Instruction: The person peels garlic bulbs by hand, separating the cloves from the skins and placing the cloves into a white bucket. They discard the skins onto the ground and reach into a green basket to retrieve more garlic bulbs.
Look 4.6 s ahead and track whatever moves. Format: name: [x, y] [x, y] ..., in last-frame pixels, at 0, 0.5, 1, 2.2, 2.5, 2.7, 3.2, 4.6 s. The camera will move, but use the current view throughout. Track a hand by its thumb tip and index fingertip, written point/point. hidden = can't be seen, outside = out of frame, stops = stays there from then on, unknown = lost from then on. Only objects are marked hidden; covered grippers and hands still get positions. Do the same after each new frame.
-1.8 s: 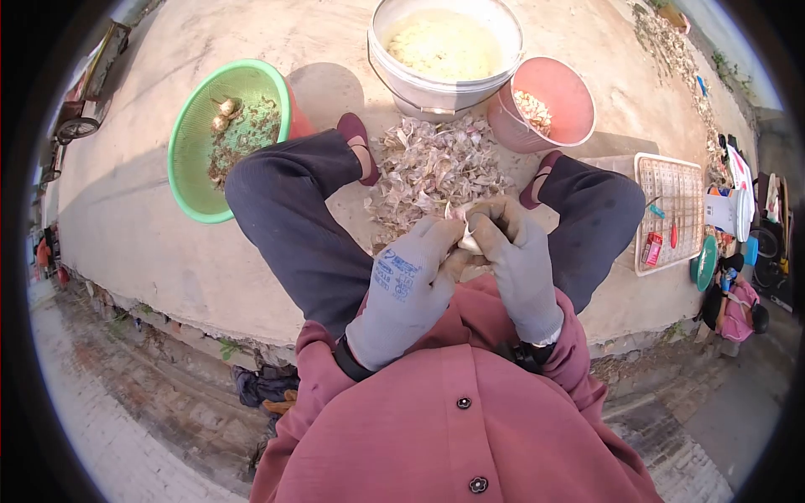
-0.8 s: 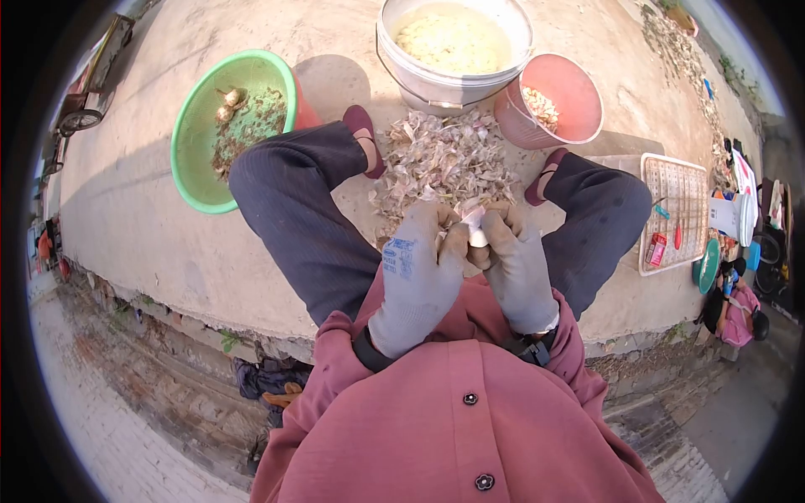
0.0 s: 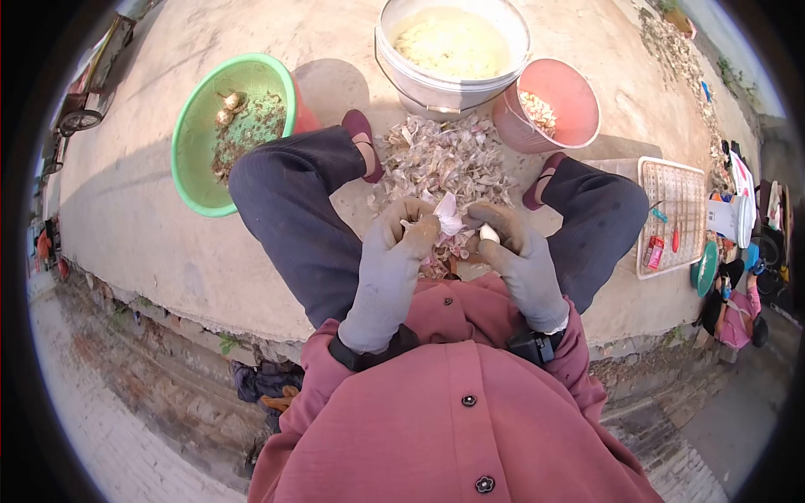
garlic clove: [488, 234] [748, 109] hidden hidden hidden hidden hidden hidden
pink-skinned garlic piece: [410, 228] [440, 238] [457, 230] hidden hidden [478, 206] [453, 221] [463, 265]
left hand: [434, 220]/[439, 221] [434, 215]/[453, 207] [447, 236]/[451, 221] unknown
right hand: [482, 244]/[472, 209] [740, 140]/[747, 105] [473, 238]/[473, 210] unknown

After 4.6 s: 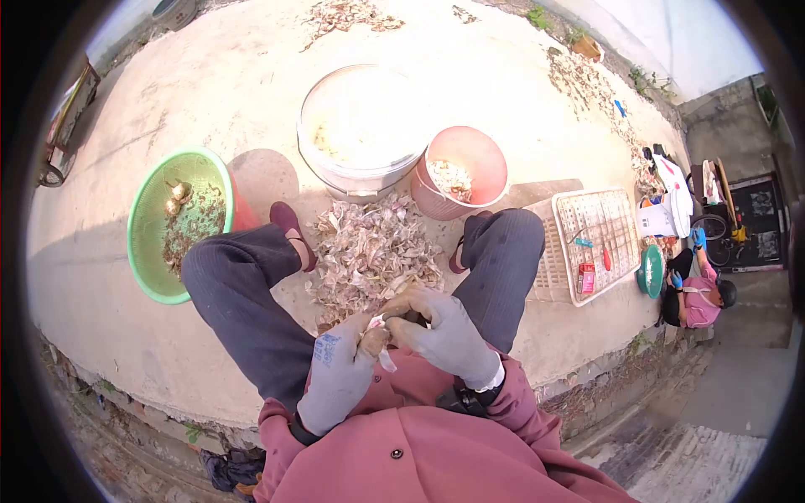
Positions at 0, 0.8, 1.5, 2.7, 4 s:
pink-skinned garlic piece: [376, 331] [391, 321] [367, 318] [363, 324] [378, 315]
left hand: [383, 328]/[378, 335] [403, 313]/[402, 304] [371, 323]/[379, 312] [363, 332]/[362, 333] [359, 299]/[381, 294]
right hand: [394, 324]/[386, 315] [407, 316]/[408, 300] [380, 312]/[368, 292] [369, 325]/[362, 311] [378, 331]/[386, 320]

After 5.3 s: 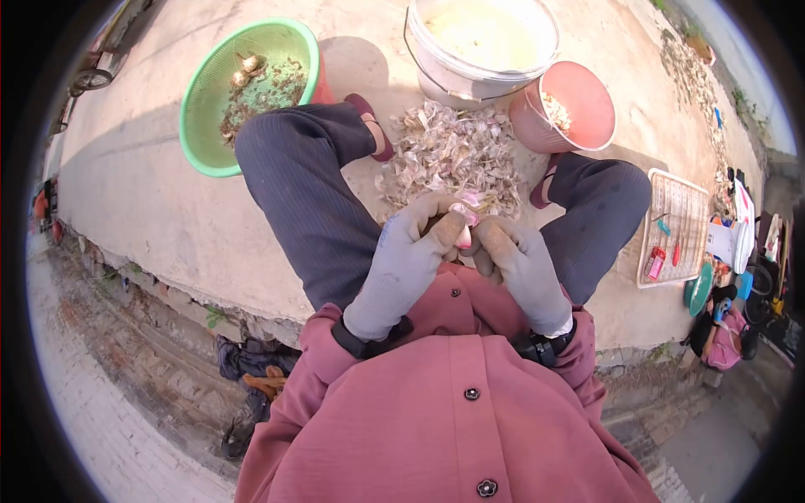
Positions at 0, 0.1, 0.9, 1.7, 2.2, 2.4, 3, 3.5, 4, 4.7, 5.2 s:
pink-skinned garlic piece: [462, 230] [456, 227] [468, 236] [480, 216] [473, 225] [478, 230] [446, 194] [483, 228] [490, 216] [478, 237] [469, 228]
garlic clove: hidden hidden hidden hidden [510, 231] [514, 234] [521, 244] [514, 237] hidden hidden hidden
left hand: [463, 216]/[471, 216] [454, 207]/[464, 217] [486, 213]/[490, 219] [482, 232]/[485, 203] [457, 234]/[478, 195] [457, 244]/[481, 202] [444, 193]/[458, 171] [477, 225]/[484, 194] [474, 233]/[464, 218] [457, 237]/[455, 235] [459, 241]/[457, 236]
right hand: [480, 229]/[471, 256] [471, 242]/[470, 253] [472, 251]/[473, 240] [494, 235]/[488, 249] [492, 221]/[481, 218] [494, 229]/[484, 224] [501, 237]/[496, 231] [491, 237]/[479, 213] [496, 216]/[487, 198] [487, 216]/[470, 217] [483, 212]/[463, 213]

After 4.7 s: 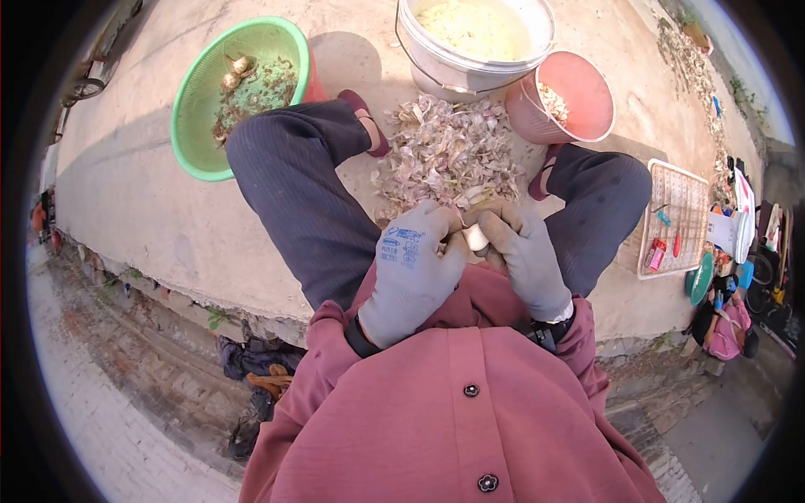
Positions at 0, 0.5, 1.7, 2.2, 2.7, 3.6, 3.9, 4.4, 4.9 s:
pink-skinned garlic piece: [475, 236] [466, 227] [671, 215] [665, 214] [659, 211] hidden hidden hidden hidden
whole garlic bulb with stem: [230, 80] [230, 80] [230, 80] [230, 80] [230, 80] [223, 79] [222, 58] [509, 160] [507, 171]
left hand: [454, 237]/[452, 235] [455, 240]/[453, 236] [423, 205]/[420, 189] [427, 225]/[430, 213] [433, 155]/[435, 128] [243, 79]/[229, 78] [230, 50]/[236, 51] [509, 184]/[507, 136] [507, 197]/[497, 149]
right hand: [484, 215]/[467, 216] [480, 211]/[459, 211] [681, 217]/[668, 203] [675, 209]/[666, 189] [671, 209]/[663, 192] [526, 35]/[513, 37] [480, 94]/[473, 90] [534, 143]/[521, 138] [548, 161]/[533, 145]

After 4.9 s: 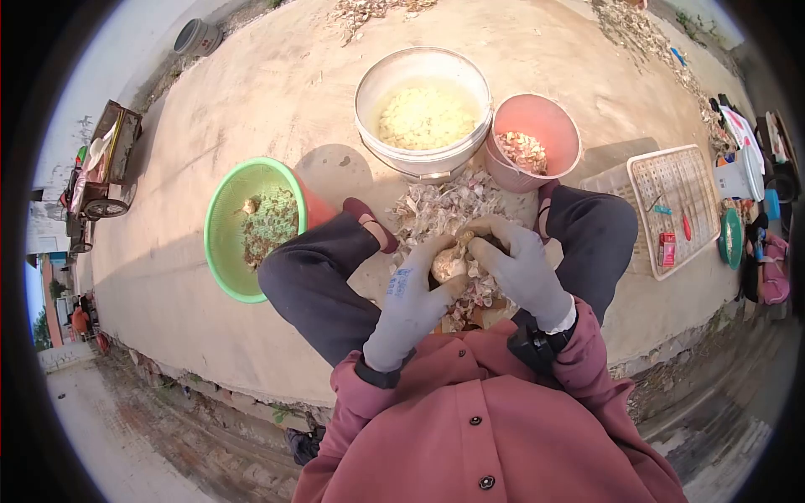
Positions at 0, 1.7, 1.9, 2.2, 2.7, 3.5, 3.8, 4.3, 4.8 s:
whole garlic bulb with stem: [449, 264] hidden hidden [460, 264] [441, 281] [446, 283] [439, 284] [454, 289] [456, 288]

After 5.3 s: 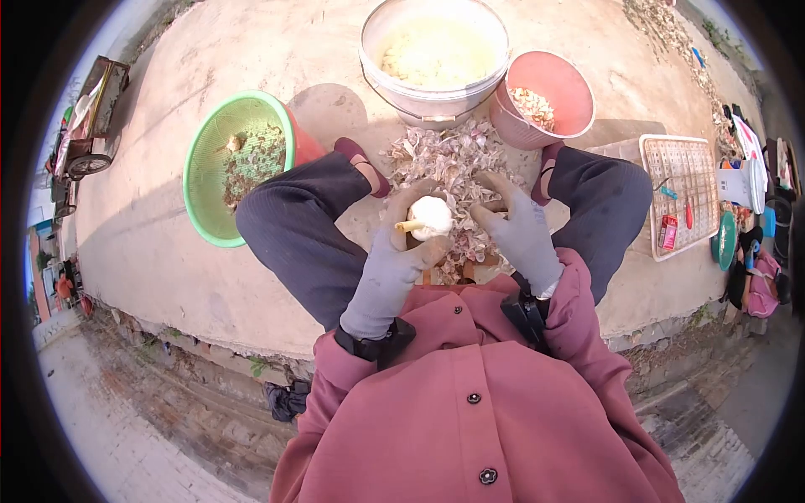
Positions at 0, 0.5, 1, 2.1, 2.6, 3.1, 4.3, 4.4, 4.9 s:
whole garlic bulb with stem: [429, 218] [442, 221] [444, 239] [470, 256] [450, 218] [449, 230] [443, 228] [439, 221] [456, 230]
left hand: [447, 233]/[433, 188] [457, 241]/[429, 187] [448, 247]/[458, 214] [467, 278]/[470, 205] [428, 232]/[446, 182] [459, 243]/[451, 181] [454, 256]/[438, 191] [454, 257]/[444, 191] [455, 264]/[449, 195]
right hand: [481, 208]/[485, 183] [461, 233]/[456, 207] [470, 244]/[451, 224] [489, 217]/[479, 210] [475, 227]/[462, 207] [464, 235]/[457, 205] [471, 216]/[473, 220] [467, 229]/[466, 231] [467, 253]/[468, 229]

